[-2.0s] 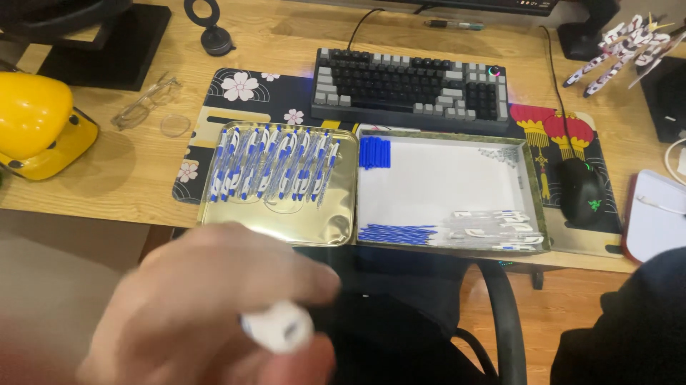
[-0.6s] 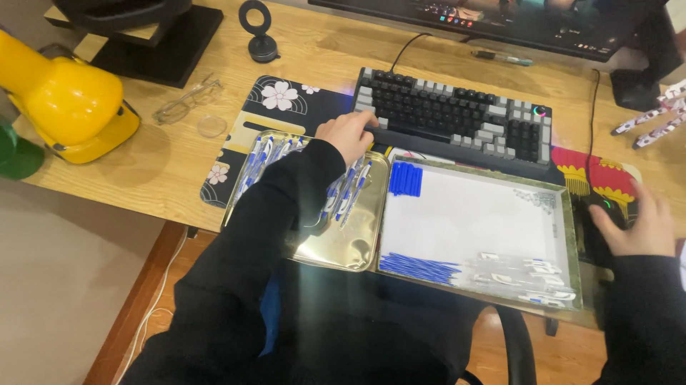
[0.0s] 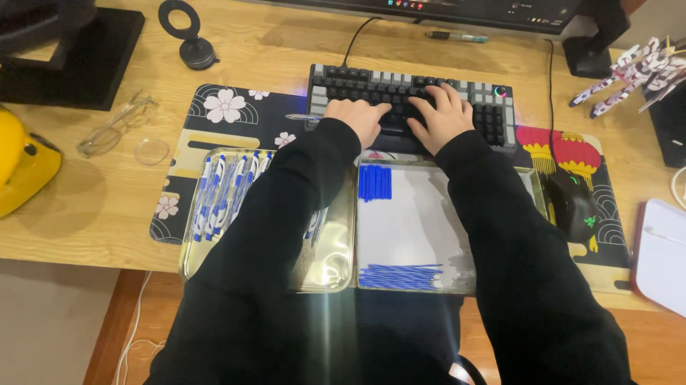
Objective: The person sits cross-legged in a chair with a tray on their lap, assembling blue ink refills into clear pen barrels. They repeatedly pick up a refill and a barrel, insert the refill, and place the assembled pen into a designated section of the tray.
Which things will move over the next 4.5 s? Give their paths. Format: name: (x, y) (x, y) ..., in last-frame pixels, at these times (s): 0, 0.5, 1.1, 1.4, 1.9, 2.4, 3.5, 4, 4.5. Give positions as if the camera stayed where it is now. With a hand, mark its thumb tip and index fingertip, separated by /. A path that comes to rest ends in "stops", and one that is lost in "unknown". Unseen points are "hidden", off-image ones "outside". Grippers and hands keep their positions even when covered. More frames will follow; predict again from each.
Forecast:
clear pen with white clip and blue refill: (304, 117) (289, 97) (293, 100) (295, 99) (259, 100) (252, 100) (229, 110) (244, 116) (250, 112)
left hand: (374, 121)/(385, 105) (358, 99)/(365, 92) (360, 101)/(367, 95) (362, 96)/(358, 99) (326, 86)/(331, 74) (321, 86)/(327, 81) (299, 99)/(308, 94) (316, 109)/(321, 113) (325, 106)/(329, 101)
right hand: (412, 122)/(413, 100) (421, 111)/(402, 96) (452, 110)/(429, 100) (442, 110)/(420, 98) (428, 120)/(399, 111) (446, 114)/(421, 94) (446, 110)/(426, 85) (416, 119)/(391, 102) (426, 117)/(398, 104)

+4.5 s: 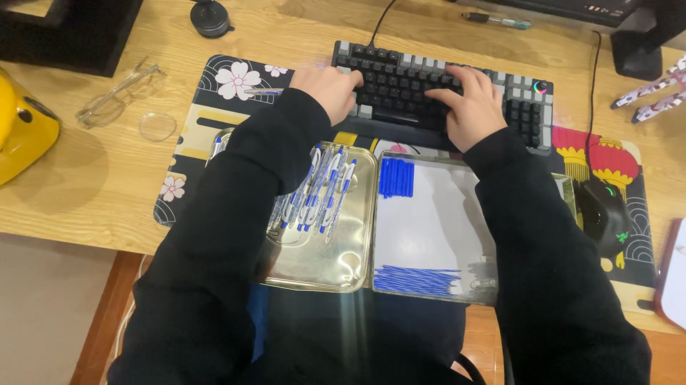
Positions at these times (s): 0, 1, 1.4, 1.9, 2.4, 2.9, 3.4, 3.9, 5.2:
clear pen with white clip and blue refill: (267, 92) (299, 86) (279, 76) (287, 78) (315, 86) (371, 290) (391, 355) (411, 362) (361, 342)
blue pen plunger: hidden hidden hidden hidden hidden hidden (427, 210) (443, 369) (353, 315)
left hand: (349, 91)/(354, 86) (371, 86)/(374, 84) (350, 66)/(357, 63) (361, 69)/(368, 63) (397, 77)/(398, 67) (374, 304)/(403, 260) (402, 359)/(409, 346) (418, 356)/(428, 349) (351, 317)/(368, 330)
right hand: (459, 112)/(429, 95) (458, 108)/(435, 84) (476, 108)/(448, 76) (478, 104)/(454, 82) (533, 124)/(504, 110) (429, 195)/(424, 191) (427, 211)/(435, 205) (443, 369)/(448, 358) (632, 219)/(654, 201)

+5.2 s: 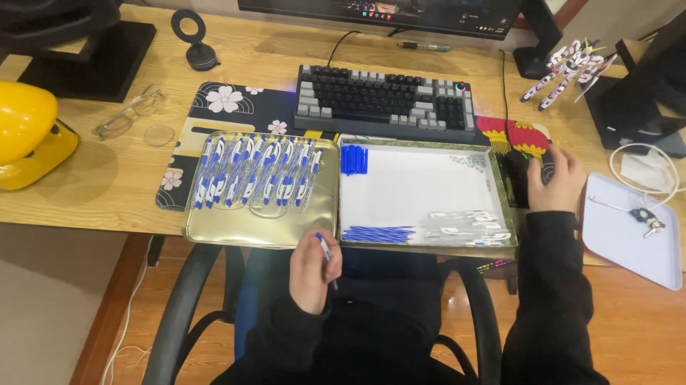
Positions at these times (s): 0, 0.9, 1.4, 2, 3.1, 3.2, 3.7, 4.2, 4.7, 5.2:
clear pen with white clip and blue refill: (327, 257) (330, 280) (331, 279) (326, 275) (311, 222) (318, 225) hidden hidden hidden hidden
blue pen plunger: (319, 236) (304, 245) (305, 242) (300, 238) (312, 221) (319, 226) hidden hidden hidden hidden
black wired computer mouse: (521, 176) (529, 171) (521, 170) (525, 167) (538, 168) (538, 167) (536, 168) (530, 169) stops
left hand: (317, 235)/(333, 249) (307, 235)/(305, 261) (304, 234)/(308, 261) (302, 231)/(304, 259) (320, 222)/(320, 207) (322, 225)/(326, 210) (327, 221)/(325, 213) (332, 212)/(323, 196) (334, 210)/(323, 190) (338, 208)/(335, 183)
right hand: (531, 163)/(543, 148) (524, 176)/(545, 153) (517, 177)/(533, 157) (516, 174)/(538, 150) (532, 172)/(549, 157) (532, 172)/(549, 156) (532, 172)/(547, 157) (527, 173)/(539, 157) stops

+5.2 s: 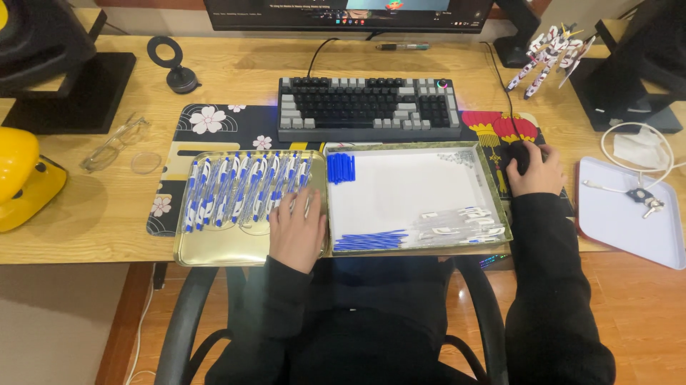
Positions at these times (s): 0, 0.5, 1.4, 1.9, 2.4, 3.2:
black wired computer mouse: (519, 157) (517, 157) (514, 156) (513, 156) (521, 155) (494, 165)
left hand: (324, 218)/(319, 193) (369, 241)/(362, 233) (382, 252)/(373, 241) (381, 260)/(377, 238) (377, 259)/(378, 231) (388, 306)/(396, 301)

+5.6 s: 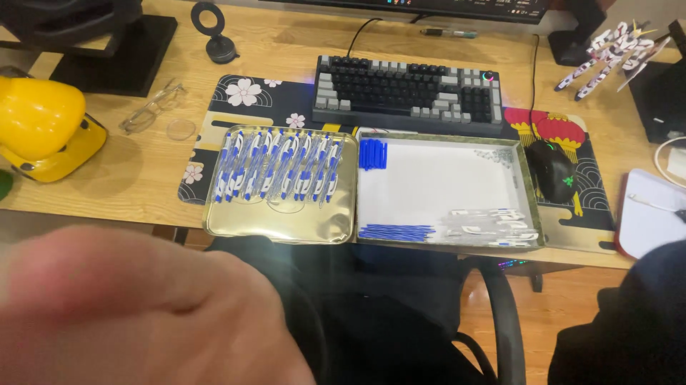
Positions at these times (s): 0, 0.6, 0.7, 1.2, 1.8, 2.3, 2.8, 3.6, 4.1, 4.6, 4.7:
black wired computer mouse: (552, 171) (545, 173) (550, 176) (562, 189) (560, 190) (559, 189) (558, 192) (588, 208) stops
clear pen barrel with white clip: hidden hidden hidden hidden hidden hidden hidden hidden (488, 212) (439, 274) (423, 270)
left hand: (154, 299)/(143, 250) (377, 260)/(384, 261) (377, 260)/(385, 264) (376, 260)/(383, 264) (375, 260)/(383, 265) (375, 261)/(383, 265) (377, 261)/(384, 266) (378, 263)/(386, 266) (408, 301)/(419, 296) (421, 289)/(420, 255) (411, 278)/(417, 259)

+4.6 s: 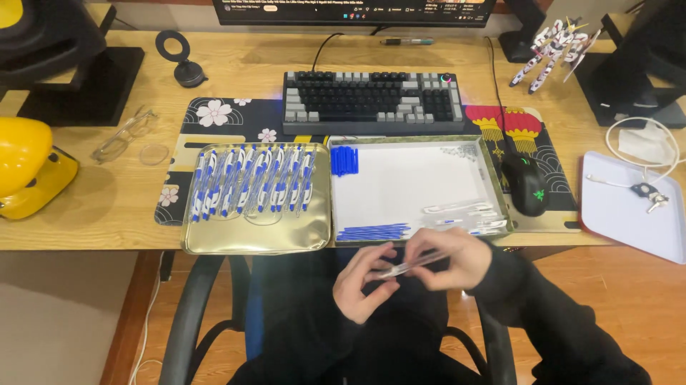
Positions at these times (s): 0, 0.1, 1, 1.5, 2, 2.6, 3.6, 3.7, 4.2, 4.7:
clear pen barrel with white clip: (409, 265) (395, 263) (389, 294) (391, 290) (381, 281) (377, 263) stops
small metal pen spring: hidden hidden hidden hidden hidden (404, 254) (389, 255) (389, 255) hidden hidden
left hand: (394, 282)/(390, 249) (384, 272)/(388, 254) (387, 293)/(383, 285) (390, 292)/(386, 286) (388, 283)/(382, 282) (383, 268)/(390, 250) (382, 265)/(387, 248) stops
right hand: (418, 268)/(409, 258) (400, 273)/(392, 258) (440, 189)/(462, 164) (440, 182)/(464, 159) (467, 168)/(467, 172) (410, 247)/(401, 244) (393, 255)/(385, 251) (392, 254)/(384, 251) (378, 224)/(378, 216) (372, 229)/(375, 225)

